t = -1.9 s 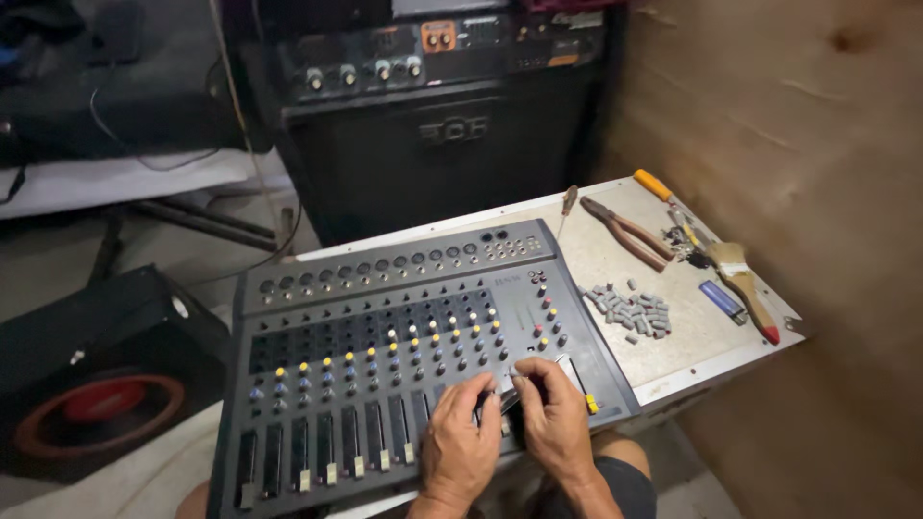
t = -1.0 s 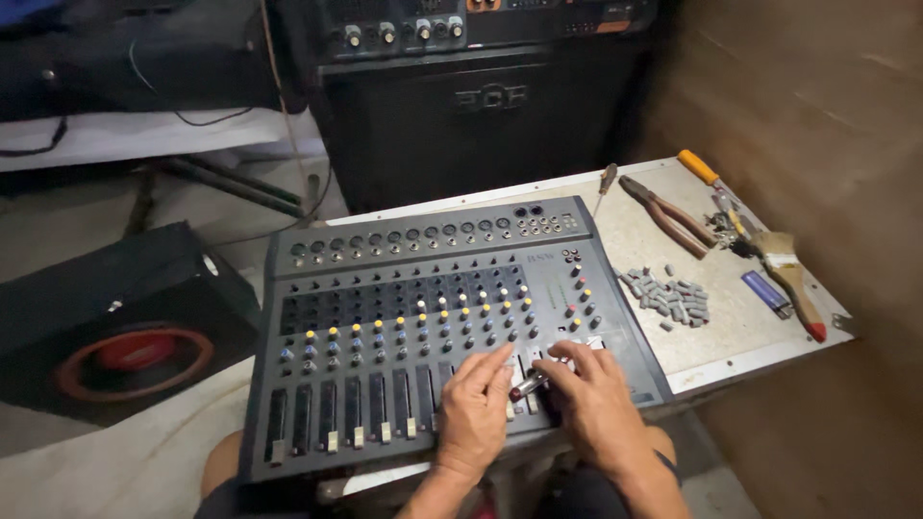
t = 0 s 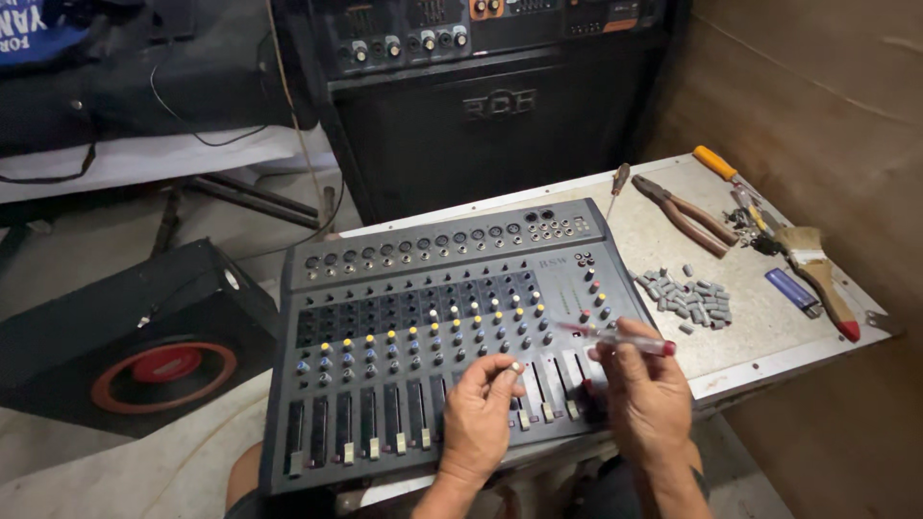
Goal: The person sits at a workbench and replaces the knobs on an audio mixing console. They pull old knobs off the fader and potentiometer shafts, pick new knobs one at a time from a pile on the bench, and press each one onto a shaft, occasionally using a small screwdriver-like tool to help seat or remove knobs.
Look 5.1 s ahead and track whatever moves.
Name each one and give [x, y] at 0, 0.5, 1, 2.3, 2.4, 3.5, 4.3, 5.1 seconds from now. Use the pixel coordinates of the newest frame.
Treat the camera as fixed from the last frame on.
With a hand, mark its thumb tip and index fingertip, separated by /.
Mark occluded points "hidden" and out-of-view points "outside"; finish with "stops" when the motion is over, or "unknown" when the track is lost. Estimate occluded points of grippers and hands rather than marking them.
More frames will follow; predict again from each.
clear and red tester screwdriver: [616, 337] [579, 382] [582, 382] [588, 367] stops
small gray mixer knob: [516, 368] [495, 368] [499, 366] [504, 369] [504, 369] [501, 365] [505, 363] [509, 367]
right hand: [625, 348]/[621, 325] [590, 381]/[582, 369] [576, 377]/[575, 369] [581, 374]/[575, 348] stops

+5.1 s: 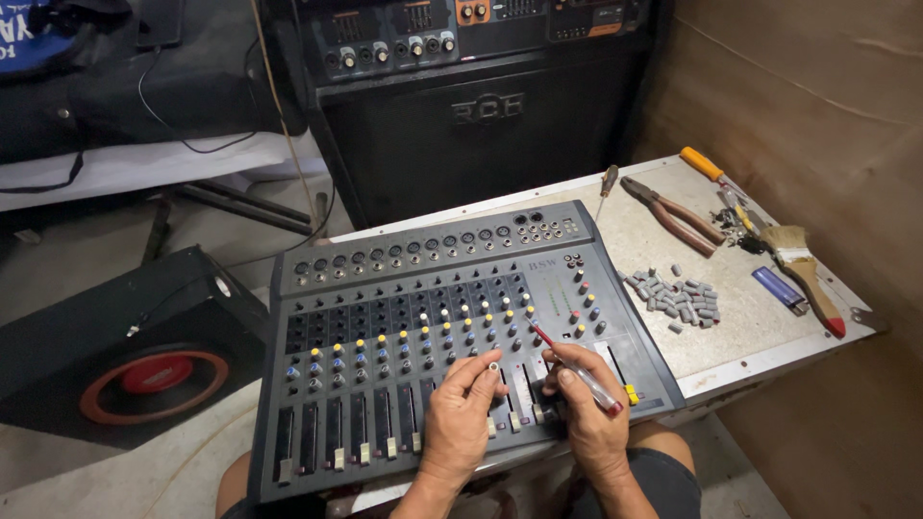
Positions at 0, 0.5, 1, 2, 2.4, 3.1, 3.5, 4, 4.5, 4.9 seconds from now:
clear and red tester screwdriver: [573, 366] [582, 377] [583, 387] [565, 396] [564, 393] [587, 386] [584, 385] [579, 388] [573, 393] [573, 393]
right hand: [568, 374]/[560, 350] [587, 372]/[568, 360] [565, 381]/[560, 369] [538, 392]/[537, 386] [536, 387]/[531, 379] [566, 377]/[554, 373] [563, 377]/[553, 373] [556, 381]/[547, 376] [545, 389]/[543, 382] [542, 391]/[539, 386]

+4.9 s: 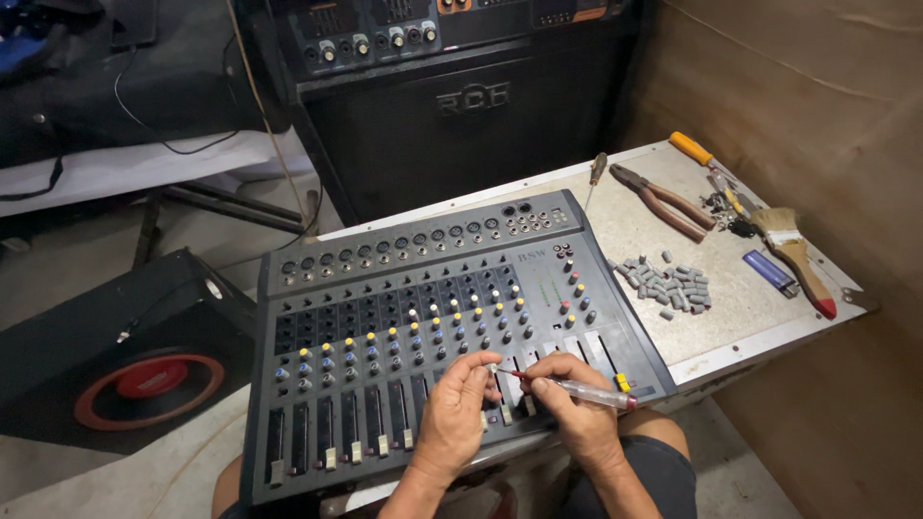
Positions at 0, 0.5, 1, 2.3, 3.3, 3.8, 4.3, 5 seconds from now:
clear and red tester screwdriver: [567, 385] [561, 391] [554, 395] [486, 458] [430, 518] outside [465, 486] [450, 504]
small gray mixer knob: [490, 368] [487, 370] [485, 367] [344, 444] [375, 453] [382, 454] [396, 460] [374, 457]
left hand: [483, 370]/[497, 362] [480, 369]/[496, 362] [475, 365]/[488, 357] [324, 445]/[334, 437] [348, 456]/[363, 449] [359, 456]/[370, 447] [370, 454]/[379, 446] [347, 457]/[369, 441]
right hand: [537, 384]/[533, 380] [528, 387]/[523, 380] [522, 391]/[519, 382] [428, 452]/[429, 445] [382, 489]/[388, 479] [371, 487]/[379, 473] [414, 480]/[420, 475] [398, 488]/[406, 476]

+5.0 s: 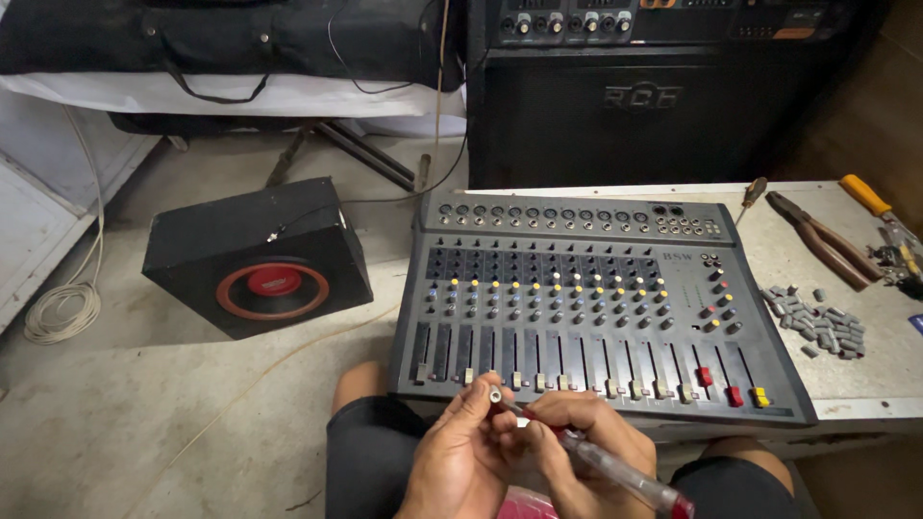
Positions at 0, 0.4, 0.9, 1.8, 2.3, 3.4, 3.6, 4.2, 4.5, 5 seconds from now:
clear and red tester screwdriver: [584, 451] [573, 459] [559, 454] [578, 440] [580, 438] [566, 446] [566, 445] [560, 444] [565, 442] [567, 441]
right hand: [533, 423]/[546, 415] [518, 419]/[537, 412] [513, 418]/[529, 407] [531, 415]/[541, 408] [533, 413]/[541, 405] [520, 417]/[533, 409] stops

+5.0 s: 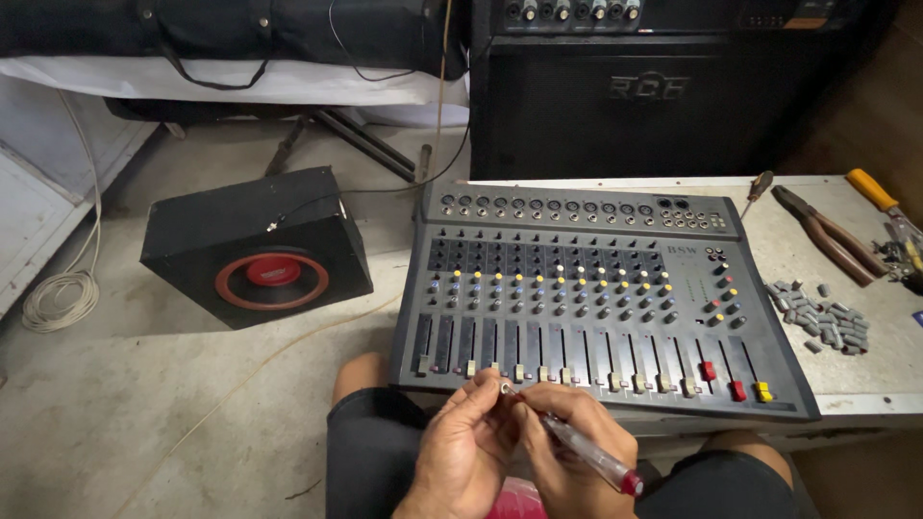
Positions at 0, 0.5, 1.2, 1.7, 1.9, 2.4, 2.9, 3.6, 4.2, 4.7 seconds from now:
clear and red tester screwdriver: [567, 435] [598, 444] [583, 441] [578, 449] [575, 450] [566, 446] [567, 438] [598, 422] [593, 426] [591, 425]
right hand: [520, 409]/[533, 399] [548, 399]/[562, 395] [534, 408]/[547, 399] [527, 414]/[544, 406] [525, 414]/[542, 406] [519, 414]/[535, 402] [521, 416]/[534, 405] [547, 407]/[555, 404] stops

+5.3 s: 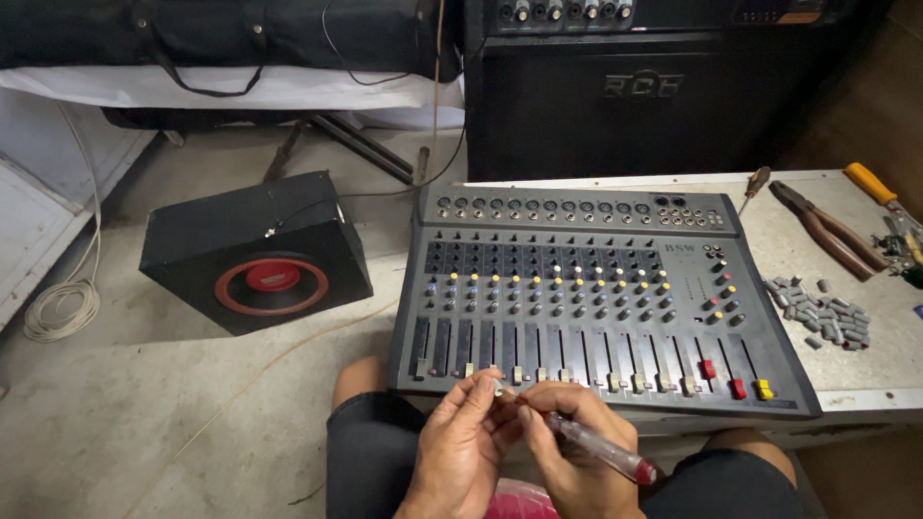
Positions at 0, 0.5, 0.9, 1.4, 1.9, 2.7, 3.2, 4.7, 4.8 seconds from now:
clear and red tester screwdriver: [574, 432] [562, 431] [561, 426] [594, 406] [579, 405] [576, 405] [598, 421] [592, 423] [600, 420]
small gray mixer knob: [498, 391] [502, 392] [503, 395] [492, 388] [506, 366] [519, 364] [514, 364] [500, 370] [499, 368]
left hand: [479, 383]/[494, 375] [485, 387]/[494, 381] [486, 392]/[496, 386] [475, 385]/[487, 379] [497, 368]/[502, 352] [507, 366]/[512, 349] [496, 360]/[507, 352] [486, 366]/[493, 358] [482, 364]/[491, 357]
right hand: [526, 410]/[535, 400] [516, 407]/[525, 399] [516, 411]/[525, 402] [551, 397]/[554, 391] [544, 376]/[549, 365] [540, 382]/[551, 358] [570, 401]/[571, 384] [556, 400]/[555, 399] [562, 397]/[561, 397]

